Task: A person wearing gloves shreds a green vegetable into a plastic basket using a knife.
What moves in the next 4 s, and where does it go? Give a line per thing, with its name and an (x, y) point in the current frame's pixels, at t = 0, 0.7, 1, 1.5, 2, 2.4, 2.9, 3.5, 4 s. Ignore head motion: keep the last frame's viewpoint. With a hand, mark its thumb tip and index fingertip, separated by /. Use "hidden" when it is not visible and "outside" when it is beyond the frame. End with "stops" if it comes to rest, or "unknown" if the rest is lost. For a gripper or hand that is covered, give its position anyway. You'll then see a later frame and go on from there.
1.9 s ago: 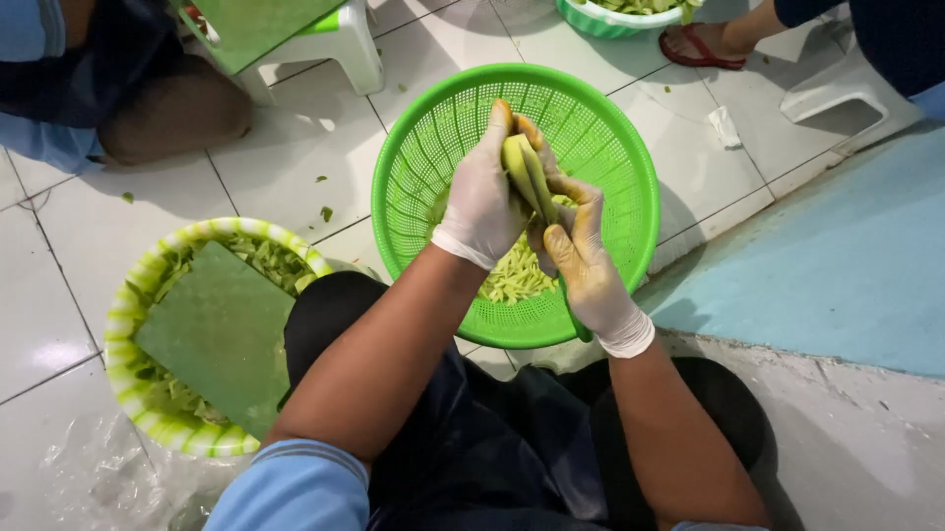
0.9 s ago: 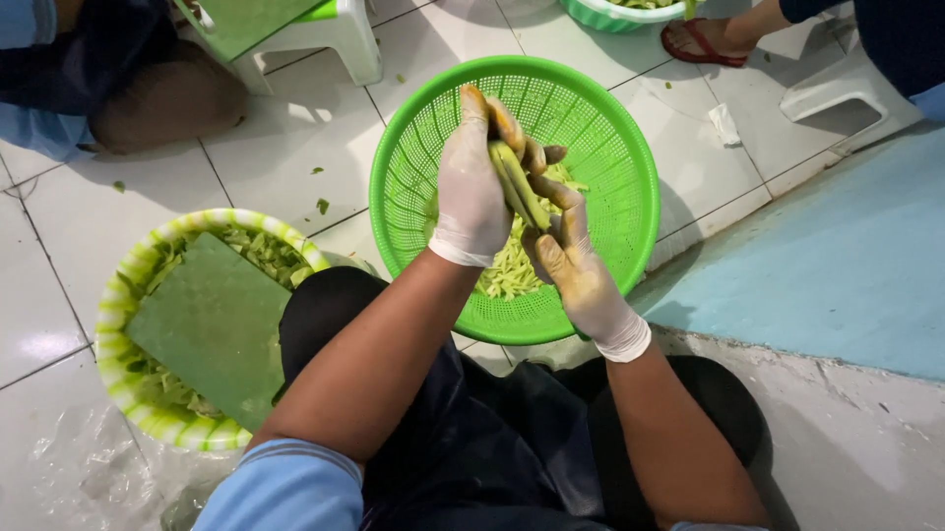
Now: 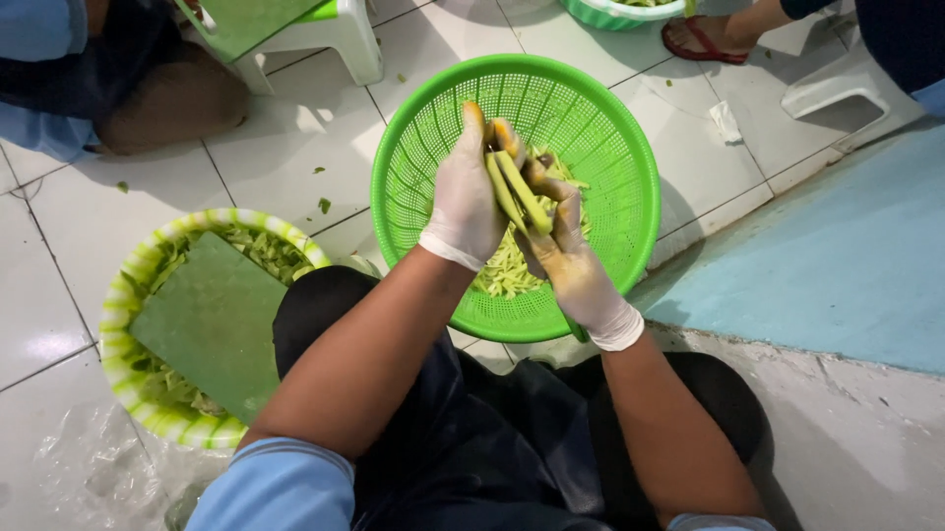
green-handled knife: (533, 248) (549, 249) (551, 242) (547, 248) (564, 248) (560, 259) (557, 263) (558, 255) (559, 251)
peeled green vegetable: (518, 192) (513, 160) (527, 153) (519, 158) (539, 158) (537, 174) (544, 190) (546, 182) (533, 162)
left hand: (463, 100)/(509, 149) (441, 79)/(501, 114) (489, 95)/(544, 93) (440, 96)/(528, 122) (581, 186)/(563, 123) (577, 198)/(558, 143) (562, 209)/(563, 177) (578, 187)/(564, 149) (535, 118)/(538, 110)
right hand: (524, 237)/(522, 195) (543, 236)/(533, 177) (548, 235)/(547, 170) (549, 241)/(536, 170) (569, 242)/(561, 172) (563, 251)/(544, 196) (559, 254)/(551, 199) (562, 231)/(557, 188) (564, 219)/(541, 178)

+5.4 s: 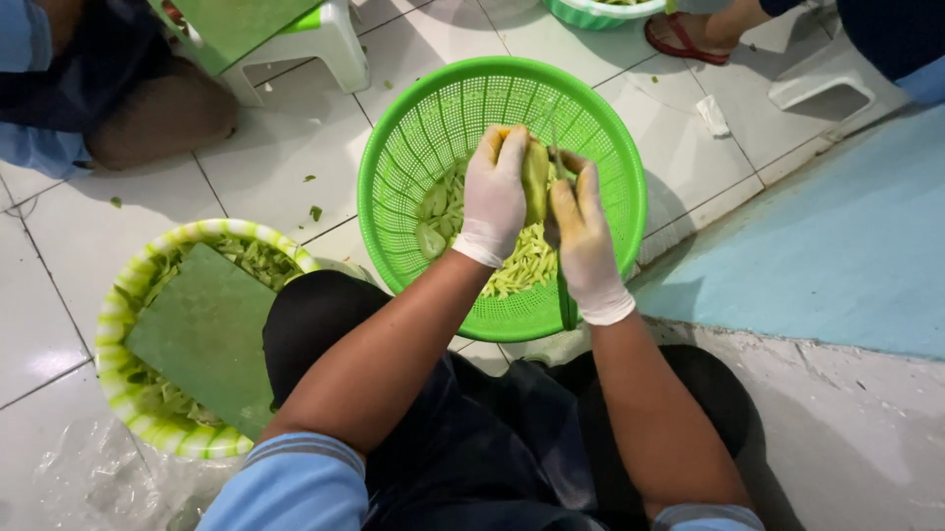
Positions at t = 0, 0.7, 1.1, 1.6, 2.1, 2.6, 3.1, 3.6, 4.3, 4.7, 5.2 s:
green-handled knife: (561, 221) (536, 203) (535, 204) (531, 206) (557, 209) (528, 203) (545, 195) (527, 213) (542, 221) (539, 226) (523, 220)
peeled green vegetable: (533, 178) (517, 151) (514, 151) (509, 147) (516, 169) (509, 160) (516, 173) (498, 148) (514, 164) (492, 137) (492, 135)
left hand: (520, 124)/(527, 145) (494, 103)/(498, 118) (477, 108)/(491, 116) (479, 101)/(487, 119) (507, 129)/(513, 147) (490, 117)/(523, 125) (510, 133)/(529, 148) (472, 94)/(519, 113) (503, 116)/(528, 133) (463, 85)/(503, 97) (465, 84)/(498, 94)
right hand: (560, 174)/(537, 155) (526, 198)/(524, 157) (539, 211)/(531, 172) (527, 209)/(528, 160) (547, 173)/(537, 133) (527, 204)/(523, 148) (532, 187)/(530, 152) (527, 217)/(516, 157) (541, 183)/(536, 136) (536, 215)/(533, 171) (517, 219)/(515, 157)

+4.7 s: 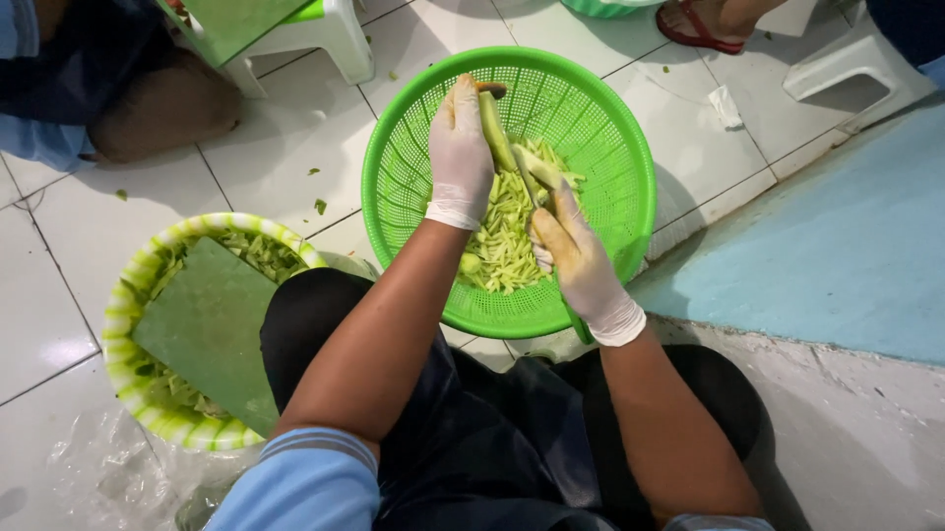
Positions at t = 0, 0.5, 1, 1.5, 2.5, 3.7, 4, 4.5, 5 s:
green-handled knife: (543, 224) (527, 219) (529, 213) (552, 219) (567, 224) (535, 217) (533, 221) (565, 222) (555, 203)
peeled green vegetable: (496, 133) (496, 131) (507, 145) (507, 141) (511, 151) (494, 134) (501, 137) (524, 147) (527, 146)
left hand: (465, 79)/(507, 92) (468, 78)/(502, 88) (482, 94)/(526, 114) (491, 94)/(537, 105) (499, 97)/(539, 113) (462, 81)/(502, 93) (474, 89)/(513, 102) (510, 91)/(554, 111) (509, 94)/(562, 112)
right hand: (540, 213)/(538, 167) (521, 218)/(519, 154) (524, 207)/(525, 147) (542, 199)/(531, 142) (565, 183)/(554, 145) (520, 217)/(517, 156) (522, 209)/(521, 150) (565, 183)/(546, 136) (549, 187)/(542, 131)

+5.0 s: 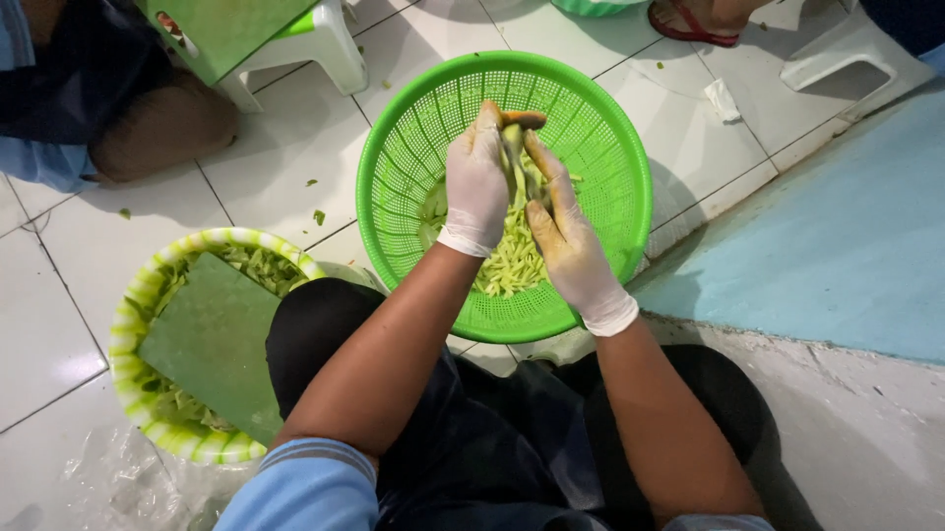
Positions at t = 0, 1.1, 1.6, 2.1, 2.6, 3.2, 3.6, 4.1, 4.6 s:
green-handled knife: (542, 209) (576, 214) (566, 221) (551, 228) (555, 218) (563, 228) (547, 228) (551, 230) (555, 227)
peeled green vegetable: (512, 153) (517, 161) (500, 128) (505, 132) (521, 136) (496, 132) (506, 139) (513, 136) (523, 140)
left hand: (491, 103)/(546, 118) (517, 145)/(530, 118) (492, 133)/(491, 102) (512, 137)/(511, 102) (539, 151)/(533, 104) (504, 124)/(492, 103) (520, 131)/(509, 106) (521, 137)/(508, 112) (540, 145)/(530, 121)
right hand: (535, 194)/(526, 138) (580, 167)/(581, 131) (563, 184)/(552, 149) (545, 198)/(537, 145) (547, 189)/(541, 147) (558, 190)/(545, 158) (546, 189)/(535, 143) (550, 185)/(542, 136) (554, 187)/(547, 142)

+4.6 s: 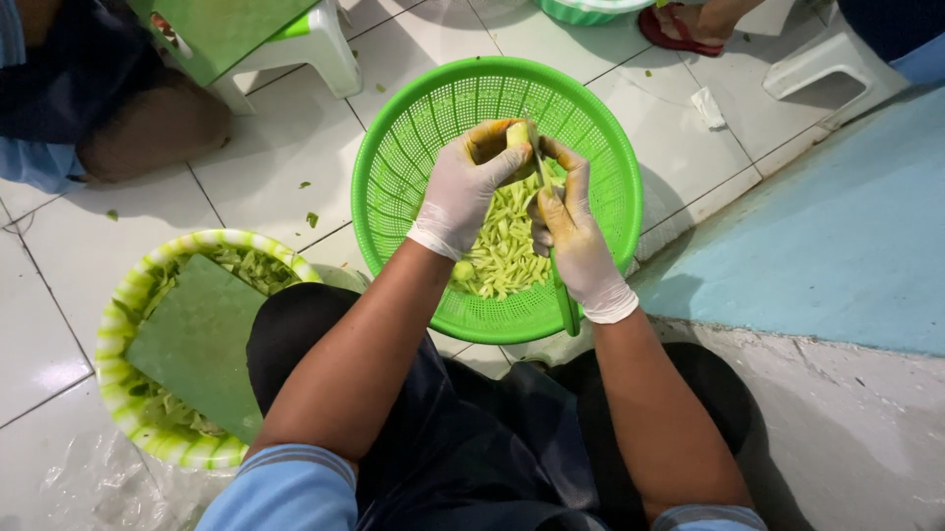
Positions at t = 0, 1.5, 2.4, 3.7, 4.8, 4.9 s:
left hand: (536, 146)/(526, 123) (524, 136)/(520, 121) (513, 148)/(521, 111) (545, 153)/(531, 110) (528, 144)/(532, 115) (523, 144)/(521, 125)
right hand: (550, 186)/(544, 143) (546, 188)/(539, 143) (565, 185)/(553, 162) (552, 186)/(545, 141) (568, 189)/(554, 152) (563, 189)/(545, 153)

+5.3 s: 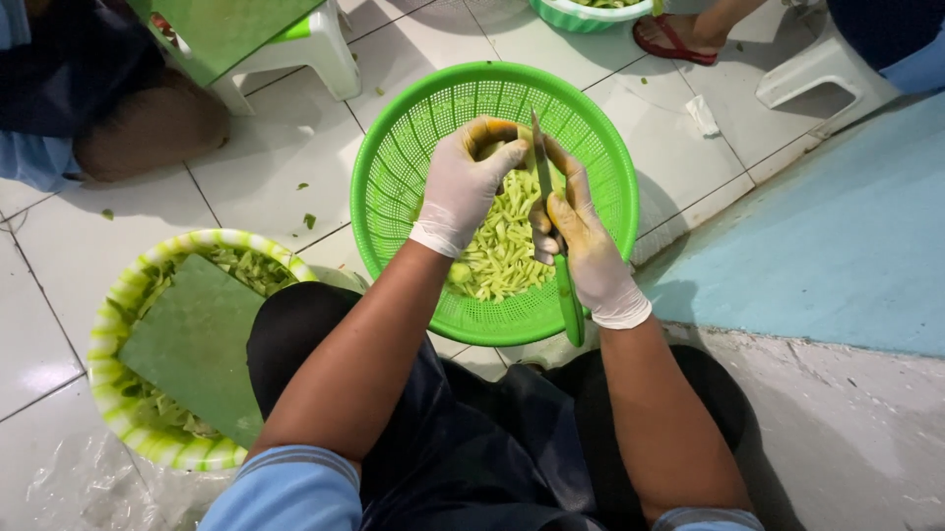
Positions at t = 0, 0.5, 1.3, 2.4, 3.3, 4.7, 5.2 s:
green-handled knife: (555, 227) (551, 226) (534, 236) (560, 226) (554, 223) (555, 222) (562, 224)
peeled green vegetable: (524, 152) (526, 154) (496, 149) (535, 146) (542, 138) (536, 154) (530, 160)
left hand: (527, 145)/(520, 131) (534, 153)/(532, 137) (495, 148)/(515, 105) (533, 150)/(532, 107) (546, 145)/(543, 111) (542, 151)/(537, 139) (533, 158)/(535, 142)
right hand: (554, 190)/(547, 142) (553, 190)/(549, 151) (529, 206)/(517, 160) (565, 187)/(555, 147) (558, 188)/(557, 138) (558, 184)/(549, 140) (567, 182)/(560, 145)

